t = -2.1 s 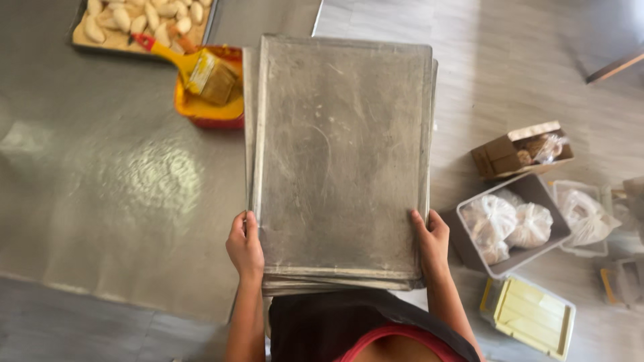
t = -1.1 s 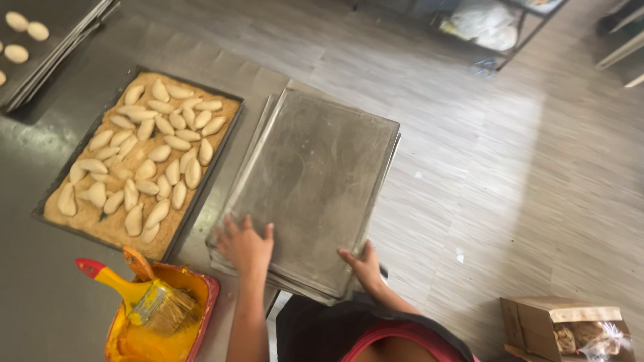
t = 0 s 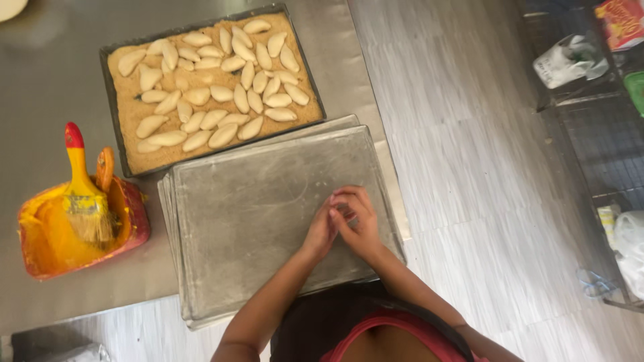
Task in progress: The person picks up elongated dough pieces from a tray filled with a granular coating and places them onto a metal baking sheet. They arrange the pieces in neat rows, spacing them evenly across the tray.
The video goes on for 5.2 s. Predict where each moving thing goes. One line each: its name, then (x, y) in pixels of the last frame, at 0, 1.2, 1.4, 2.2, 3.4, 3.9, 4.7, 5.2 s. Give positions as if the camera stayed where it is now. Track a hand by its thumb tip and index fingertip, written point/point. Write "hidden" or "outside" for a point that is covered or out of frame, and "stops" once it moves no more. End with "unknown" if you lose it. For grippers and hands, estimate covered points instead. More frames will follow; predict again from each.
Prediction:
pile of elongated dough pieces: (213, 88) (213, 88) (213, 88) (234, 82) (268, 87) (288, 86) (285, 94) (310, 79)
left hand: (329, 199)/(347, 193) (396, 65)/(373, 56) (362, 60)/(340, 56) (330, 53)/(297, 60) (255, 24)/(243, 36) (314, 35)/(310, 35) (211, 43)/(201, 40) outside
right hand: (334, 215)/(334, 206) (450, 42)/(412, 75) (407, 25)/(388, 31) (325, 63)/(286, 51) (257, 17)/(235, 14) outside (207, 11)/(198, 24) outside

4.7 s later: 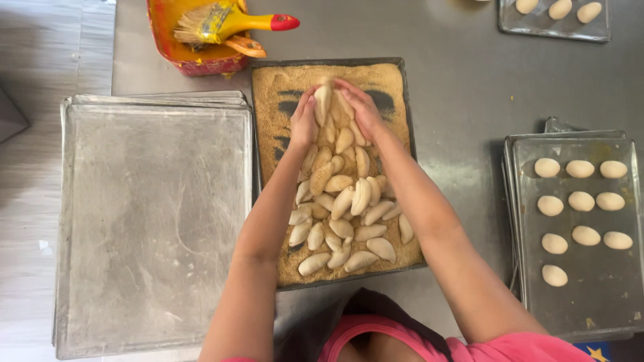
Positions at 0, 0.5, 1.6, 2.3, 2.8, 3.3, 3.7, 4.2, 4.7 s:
pile of elongated dough pieces: (340, 176) (350, 216) (350, 195) (346, 187) (349, 175) (348, 152) (343, 156) (343, 152) (341, 145)
left hand: (310, 100)/(318, 91) (346, 214)/(350, 209) (312, 183)/(314, 171) (335, 177)/(330, 157) (340, 220)/(323, 197) (358, 173)/(342, 153) (371, 198)/(371, 182) (330, 227)/(319, 207) (348, 194)/(342, 176)
right hand: (343, 93)/(332, 86) (356, 212)/(345, 192) (365, 165)/(364, 155) (372, 158)/(368, 144) (386, 207)/(380, 188) (382, 169)/(381, 151) (371, 182)/(368, 165) (374, 220)/(383, 202) (360, 198)/(371, 172)

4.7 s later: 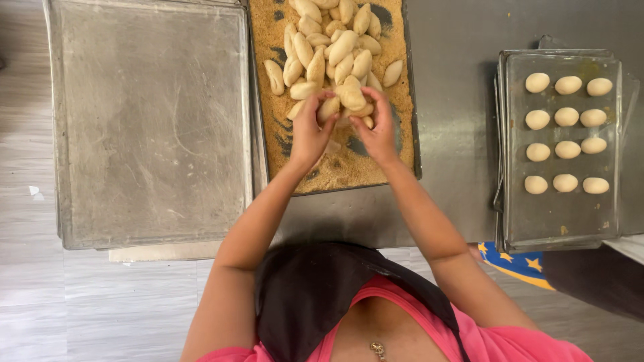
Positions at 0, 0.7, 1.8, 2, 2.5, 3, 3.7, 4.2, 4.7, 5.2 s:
elongated dough piece: hidden hidden (109, 63) (103, 38) (95, 35) (68, 24) stops
elongated dough piece: hidden hidden (172, 57) (151, 36) (149, 36) (134, 32) stops
elongated dough piece: hidden hidden hidden hidden hidden hidden (241, 59) (187, 22) (206, 38) (184, 36)
left hand: (336, 116)/(331, 97) (309, 153)/(318, 132) (151, 78)/(139, 58) (144, 61)/(136, 40) (139, 69)/(141, 50) (154, 73)/(136, 25) (242, 80)/(242, 53) (212, 59)/(214, 35) (224, 68)/(228, 49) (301, 127)/(292, 110)
right hand: (349, 118)/(360, 91) (350, 169)/(355, 151) (198, 72)/(197, 50) (179, 60)/(175, 39) (184, 66)/(183, 50) (198, 75)/(195, 49) (266, 86)/(271, 69) (225, 63)/(226, 43) (234, 74)/(240, 59) (323, 135)/(314, 106)

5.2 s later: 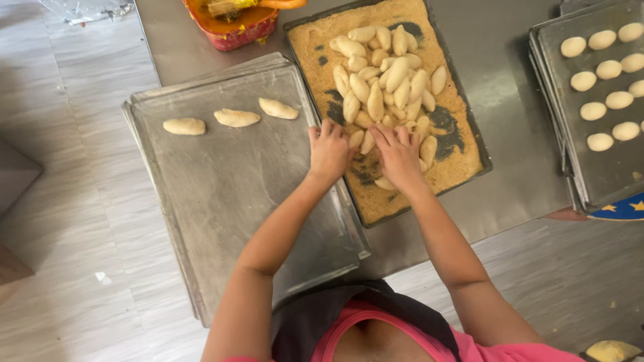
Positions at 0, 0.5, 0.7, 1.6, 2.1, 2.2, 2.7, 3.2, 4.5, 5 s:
elongated dough piece: (354, 140) (302, 167) (213, 181) (198, 152) (174, 168) stops
elongated dough piece: (369, 141) (355, 149) (286, 182) (179, 183) (183, 202) stops
elongated dough piece: (387, 184) (387, 184) (387, 184) (387, 184) (387, 184) (387, 184) (373, 173) (249, 223) (187, 268) (187, 268)
elongated dough piece: hidden hidden (405, 142) (405, 142) (405, 142) (405, 142) (387, 155) (306, 191) (190, 304) (190, 304)
left hand: (355, 150)/(345, 136) (303, 167)/(298, 150) (225, 177)/(221, 159) (224, 161)/(228, 144) (232, 166)/(230, 128) (261, 171)/(263, 142) (369, 183)/(372, 167) (254, 213)/(255, 198) (234, 218)/(232, 194) (222, 197)/(219, 181)
right hand: (379, 153)/(368, 129) (360, 147)/(355, 135) (297, 177)/(296, 159) (225, 191)/(220, 178) (243, 184)/(238, 169) (275, 172)/(270, 166) (388, 162)/(386, 148) (318, 183)/(319, 167) (243, 246)/(243, 233) (210, 155)/(201, 147)

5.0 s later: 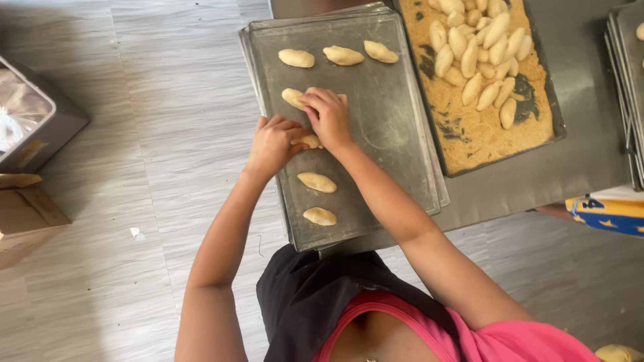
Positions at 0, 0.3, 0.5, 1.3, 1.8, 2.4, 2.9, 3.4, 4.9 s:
elongated dough piece: (299, 100) (287, 118) stops
elongated dough piece: (307, 141) (290, 161) stops
elongated dough piece: hidden (487, 86) (487, 86) (436, 111) (429, 116) (343, 118) (341, 113) (329, 113) (329, 113)
elongated dough piece: hidden (504, 90) (504, 90) (494, 114) (472, 122) (378, 112) stops
elongated dough piece: hidden hidden hidden hidden hidden hidden hidden (444, 93) (382, 151)
left hand: (308, 151)/(307, 134) (376, 156)/(383, 126) (427, 133)/(431, 116) (418, 116)/(420, 95) (415, 129)/(418, 99) (335, 126)/(340, 106) (334, 124)/(337, 106) (431, 88)/(425, 65) (339, 163)/(343, 148)
right hand: (302, 106)/(296, 97) (401, 122)/(406, 114) (458, 116)/(467, 103) (493, 114)/(469, 107) (454, 127)/(475, 115) (374, 122)/(375, 100) (369, 116)/(373, 105) (434, 104)/(442, 85) (375, 156)/(377, 144)

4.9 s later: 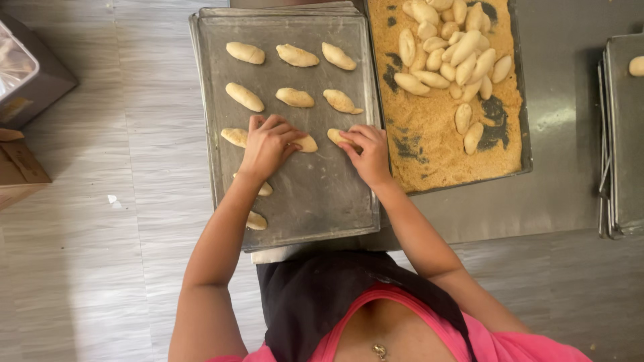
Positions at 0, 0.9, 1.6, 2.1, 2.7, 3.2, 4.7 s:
elongated dough piece: (412, 83) (407, 92) (302, 182) (308, 179) (299, 174) stops
elongated dough piece: (432, 78) (420, 88) (338, 175) (340, 173) (339, 166) stops
elongated dough piece: (463, 118) (463, 118) (463, 118) (463, 118) (463, 121) (467, 113) (301, 202)
elongated dough piece: (473, 138) (473, 138) (473, 138) (473, 138) (471, 132) (487, 129) (336, 202)
left hand: (301, 146)/(305, 132) (396, 98)/(404, 81) (300, 189)/(305, 171) (299, 186)/(305, 175) (453, 116)/(464, 115) (462, 122)/(457, 106) (299, 210)/(303, 195)
right hand: (338, 145)/(341, 134) (414, 97)/(416, 83) (341, 181)/(338, 168) (338, 182)/(335, 168) (453, 144)/(472, 127) (490, 127)/(477, 116) (335, 206)/(336, 195)

